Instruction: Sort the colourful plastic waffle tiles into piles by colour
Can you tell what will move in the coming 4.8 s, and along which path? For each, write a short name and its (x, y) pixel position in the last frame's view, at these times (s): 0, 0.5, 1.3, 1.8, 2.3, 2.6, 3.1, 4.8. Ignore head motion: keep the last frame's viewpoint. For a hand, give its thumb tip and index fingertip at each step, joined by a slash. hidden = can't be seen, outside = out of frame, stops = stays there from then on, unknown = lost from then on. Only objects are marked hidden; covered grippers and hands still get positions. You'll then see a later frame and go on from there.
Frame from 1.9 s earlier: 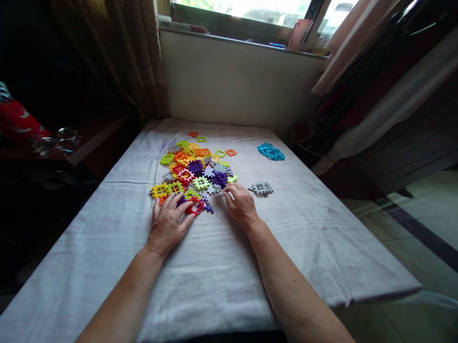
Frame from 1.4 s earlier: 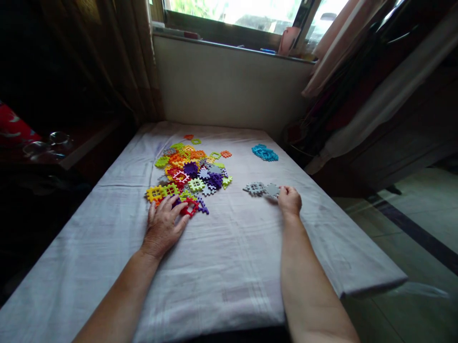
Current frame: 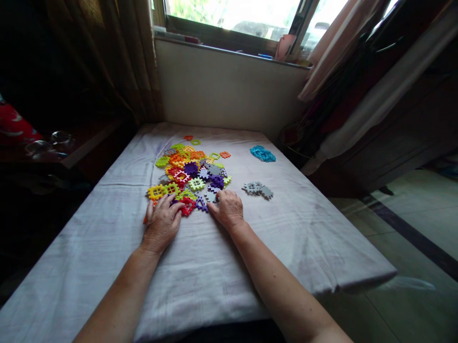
grey waffle tile: (211, 196) (238, 190) (262, 192) (262, 192) (262, 192) (262, 192) (262, 192) hidden
grey waffle tile: hidden hidden hidden (190, 189) (188, 192) (187, 194) (204, 187) (249, 190)
left hand: (178, 211)/(185, 206) (178, 211)/(184, 206) (171, 210)/(179, 209) (170, 210)/(179, 208) (168, 207)/(173, 200) (175, 209)/(176, 201) (176, 208)/(176, 203) unknown
right hand: (209, 203)/(216, 200) (239, 194)/(243, 190) (203, 195)/(193, 189) (209, 195)/(206, 195) (187, 202)/(189, 200) (184, 206)/(186, 203) (215, 187)/(211, 186) (252, 187)/(247, 184)

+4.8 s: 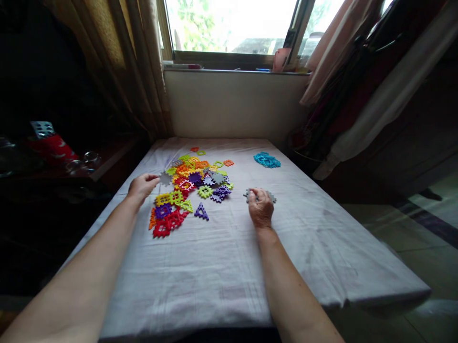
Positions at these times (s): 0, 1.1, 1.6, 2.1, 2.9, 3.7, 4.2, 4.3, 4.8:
grey waffle tile: (218, 177) (218, 177) (218, 177) (225, 175) hidden (253, 185) hidden hidden hidden
small grey waffle tile: hidden hidden hidden hidden (220, 178) (219, 177) (245, 181) stops
right hand: (251, 192)/(248, 190) (269, 189)/(264, 184) (226, 180)/(228, 175) (222, 179)/(224, 175) (235, 177)/(236, 173) (220, 181)/(216, 176) (248, 184)/(246, 180) (240, 177)/(240, 174) (210, 175)/(209, 176)

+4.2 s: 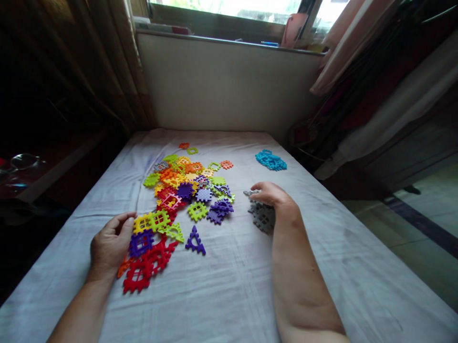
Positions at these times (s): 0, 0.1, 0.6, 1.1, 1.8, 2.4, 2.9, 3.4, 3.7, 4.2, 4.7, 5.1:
pile of grey waffle tiles: (262, 214) (262, 214) (262, 214) (262, 214) (277, 201) (291, 184) (288, 185) (283, 181) (292, 189) stops
purple triangular waffle tile: (195, 241) (195, 241) (195, 241) (195, 241) (195, 241) (195, 241) (195, 241) (195, 241) (195, 241) (195, 241) (196, 243) (185, 235)
small purple waffle tile: hidden hidden hidden hidden hidden hidden hidden (224, 205) (224, 205) (209, 223) (209, 225) (212, 226)
purple square waffle tile: hidden hidden hidden (216, 213) (216, 213) (216, 213) (216, 213) (216, 213) (216, 213) (202, 228) (203, 230) (207, 231)
left hand: (130, 219)/(132, 215) (130, 219)/(133, 215) (130, 218)/(133, 214) (130, 218)/(134, 213) (129, 219)/(133, 214) (130, 219)/(131, 216) (130, 219)/(133, 214) (131, 218)/(135, 214) (131, 219)/(135, 214) (131, 220)/(136, 214) (193, 251)/(195, 231) (181, 240)/(186, 232)
right hand: (253, 196)/(250, 190) (243, 187)/(243, 183) (204, 185)/(204, 185) (263, 200)/(260, 196) (254, 196)/(254, 190) (275, 178)/(278, 176) (284, 189)/(293, 182) (277, 185)/(284, 176) (233, 203)/(233, 192) (215, 223)/(209, 216) (210, 233)/(207, 221) (216, 224)/(213, 223)

